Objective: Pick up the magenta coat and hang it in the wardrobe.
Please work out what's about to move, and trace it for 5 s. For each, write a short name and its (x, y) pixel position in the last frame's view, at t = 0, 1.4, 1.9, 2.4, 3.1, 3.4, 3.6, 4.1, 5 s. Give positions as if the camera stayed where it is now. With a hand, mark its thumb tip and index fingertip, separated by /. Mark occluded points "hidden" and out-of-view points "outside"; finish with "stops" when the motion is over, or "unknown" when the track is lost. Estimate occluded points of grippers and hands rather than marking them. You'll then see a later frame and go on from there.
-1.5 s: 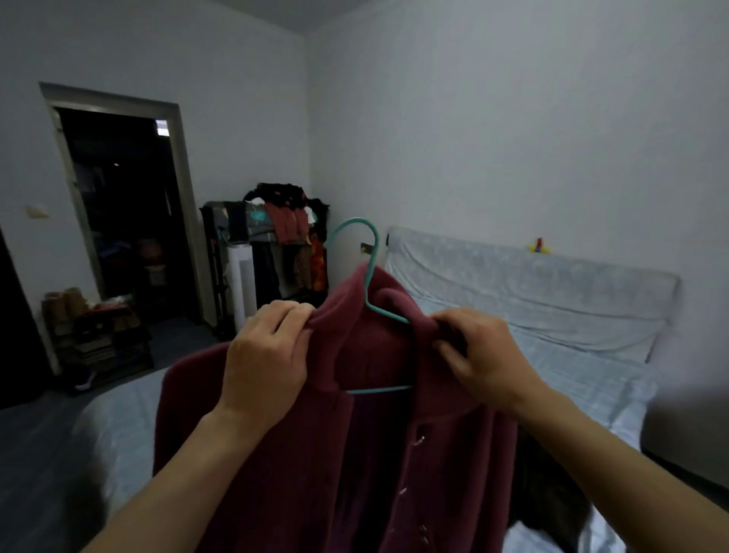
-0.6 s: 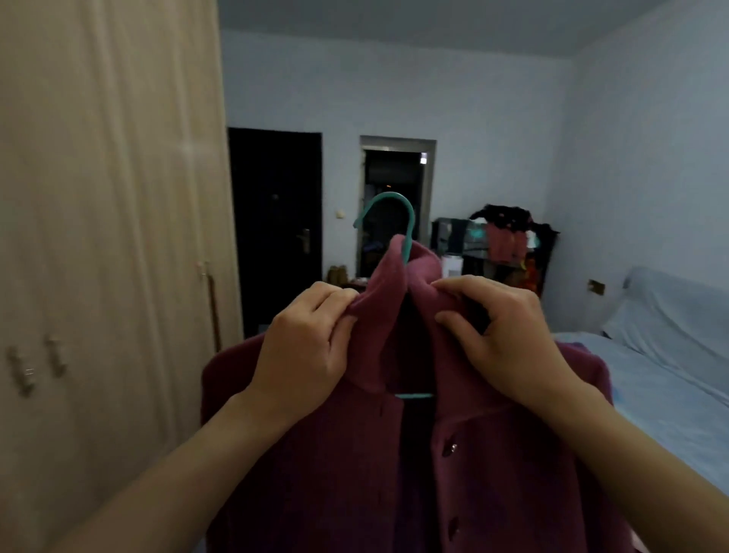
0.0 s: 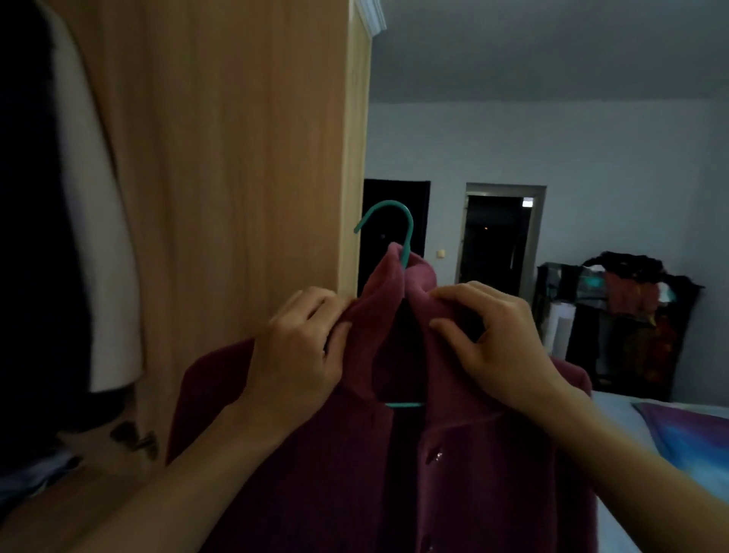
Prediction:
magenta coat on teal hanger: (393, 468) outside outside outside outside outside outside outside outside
left hand: (344, 320)/(352, 301) outside outside outside outside outside outside outside outside
right hand: (434, 321)/(429, 294) outside outside outside outside outside outside outside outside

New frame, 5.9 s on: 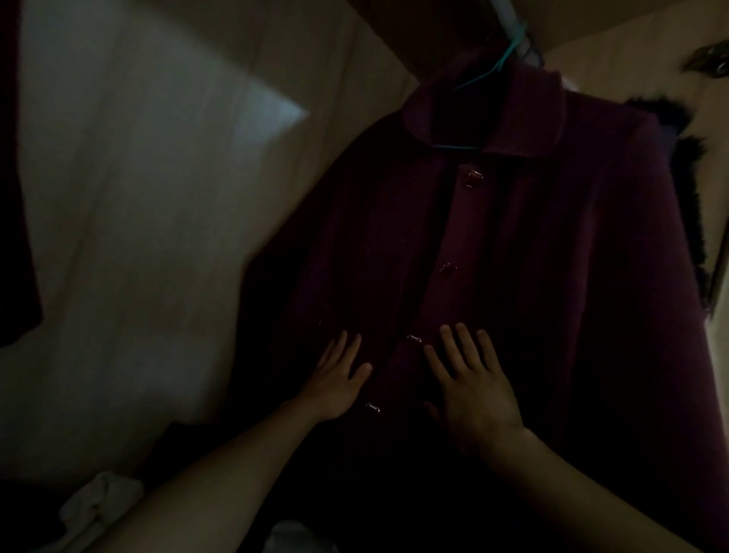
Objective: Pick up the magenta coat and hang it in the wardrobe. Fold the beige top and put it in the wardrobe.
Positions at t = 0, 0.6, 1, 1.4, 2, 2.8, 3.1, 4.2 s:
magenta coat on teal hanger: (450, 314) (448, 318) (472, 334) (472, 334) (472, 334) hidden hidden hidden
left hand: (369, 363)/(357, 333) (365, 372)/(355, 343) (406, 381)/(380, 338) (526, 517)/(454, 416) unknown
right hand: (419, 393)/(427, 334) (420, 427)/(434, 377) (447, 463)/(457, 389) outside/(581, 542) unknown

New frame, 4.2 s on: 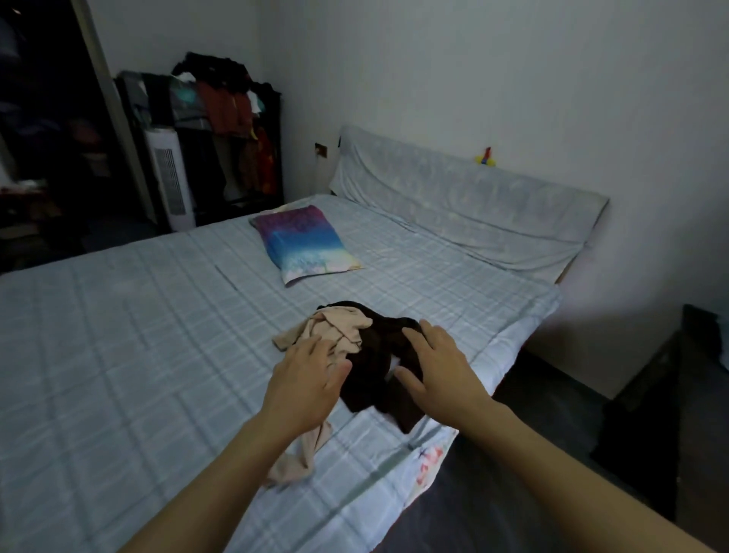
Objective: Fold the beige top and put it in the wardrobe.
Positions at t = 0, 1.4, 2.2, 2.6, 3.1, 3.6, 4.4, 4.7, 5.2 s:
beige long-sleeved top: (330, 342) (330, 342) (330, 342) (336, 345) (334, 347) (328, 302) (348, 225) (354, 222) (339, 215)
left hand: (347, 357)/(333, 343) (368, 274)/(356, 278) (340, 275)/(331, 284) (332, 303)/(329, 302) (324, 309)/(324, 306) (312, 257)/(313, 256) (337, 183)/(326, 164) (336, 165)/(340, 160) (319, 146)/(327, 146)
right hand: (395, 364)/(407, 325) (393, 273)/(393, 259) (356, 283)/(354, 272) (351, 306)/(346, 299) (352, 304)/(353, 307) (336, 261)/(338, 262) (332, 174)/(331, 170) (339, 162)/(337, 157) (344, 176)/(344, 180)

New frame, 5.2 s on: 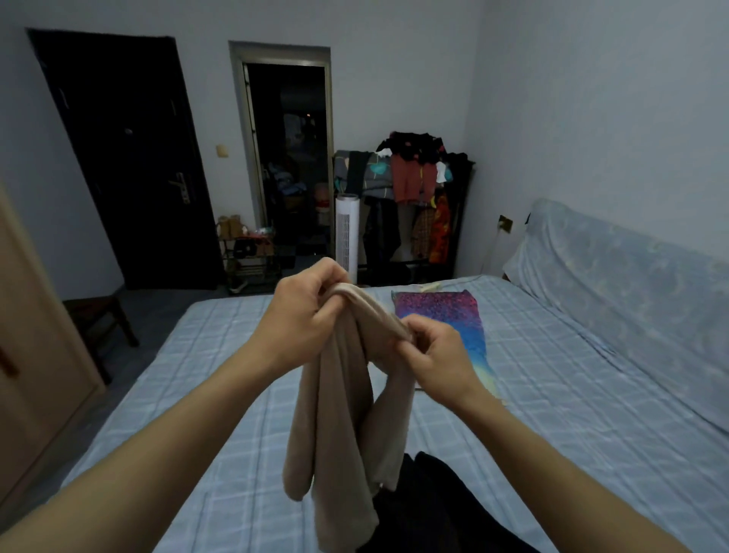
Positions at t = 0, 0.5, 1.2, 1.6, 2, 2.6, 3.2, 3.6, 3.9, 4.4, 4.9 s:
beige long-sleeved top: (347, 422) (369, 412) (365, 395) (357, 413) (420, 454) (388, 462) (344, 450) (301, 450) (295, 466) (383, 452) (377, 452)
left hand: (342, 291)/(351, 293) (333, 347)/(323, 336) (261, 298)/(276, 291) (284, 321)/(299, 314) (417, 337)/(413, 313) (390, 303)/(391, 318) (335, 281)/(339, 293) (263, 281)/(267, 294) (196, 313)/(193, 311) (342, 356)/(347, 339) (345, 359)/(351, 355)
right hand: (396, 339)/(392, 347) (435, 268)/(421, 266) (457, 292)/(450, 288) (425, 289)/(419, 289) (403, 311)/(401, 309) (422, 368)/(436, 369) (351, 438)/(355, 405) (334, 431)/(334, 443) (361, 393)/(358, 392) (386, 355)/(380, 349) (408, 362)/(403, 355)

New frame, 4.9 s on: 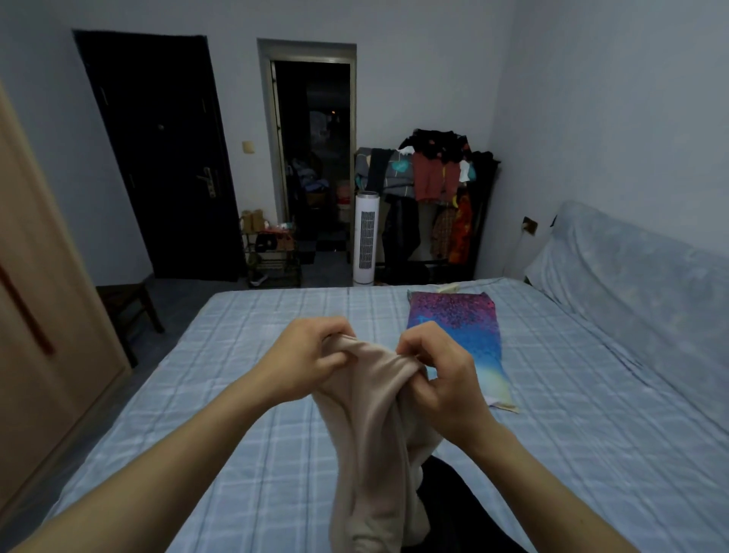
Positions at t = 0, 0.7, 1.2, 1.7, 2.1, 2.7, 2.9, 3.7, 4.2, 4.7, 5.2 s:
beige long-sleeved top: (374, 450) (295, 473) (317, 463) (333, 469) (314, 465) (311, 466) (301, 462) (230, 487) outside outside outside
left hand: (347, 356)/(352, 352) (297, 327)/(323, 324) (291, 348)/(302, 338) (293, 347)/(308, 328) (297, 324)/(317, 327) (276, 312)/(285, 313) (260, 309)/(269, 312) (140, 274)/(140, 273) outside unknown
right hand: (409, 363)/(403, 355) (352, 392)/(362, 383) (334, 385)/(341, 387) (351, 361)/(361, 357) (348, 408)/(371, 396) (363, 383)/(384, 372) (375, 383)/(395, 373) (386, 303)/(390, 317) (336, 424)/(330, 426) outside outside

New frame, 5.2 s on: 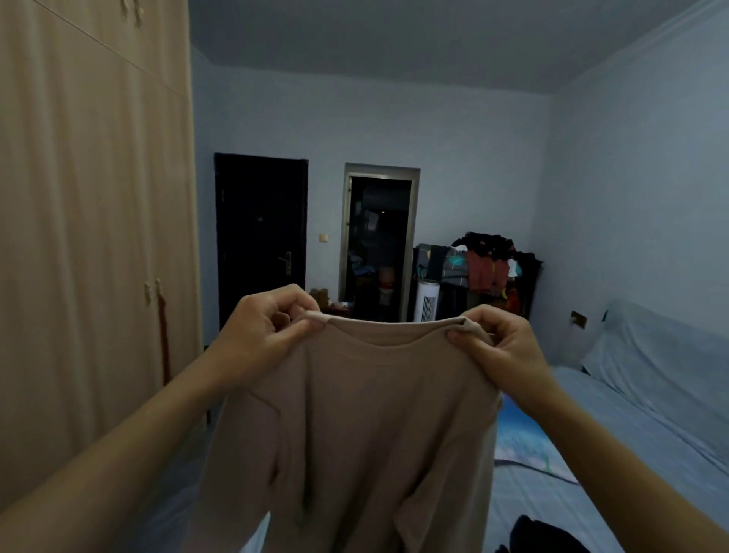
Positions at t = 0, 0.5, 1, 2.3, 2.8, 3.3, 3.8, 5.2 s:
beige long-sleeved top: (364, 450) (376, 427) (375, 446) (392, 464) (358, 473) (367, 470) (354, 496) (376, 546)
left hand: (322, 316)/(321, 318) (328, 315)/(334, 318) (372, 316)/(369, 325) (383, 349)/(387, 346) (362, 340)/(371, 334) (318, 345)/(317, 355) (335, 371)/(340, 375) (337, 542)/(347, 542)
right hand: (450, 331)/(452, 332) (436, 318)/(436, 321) (377, 329)/(381, 344) (405, 379)/(407, 359) (399, 432)/(405, 442) (431, 402)/(432, 400) (436, 448)/(436, 447) outside

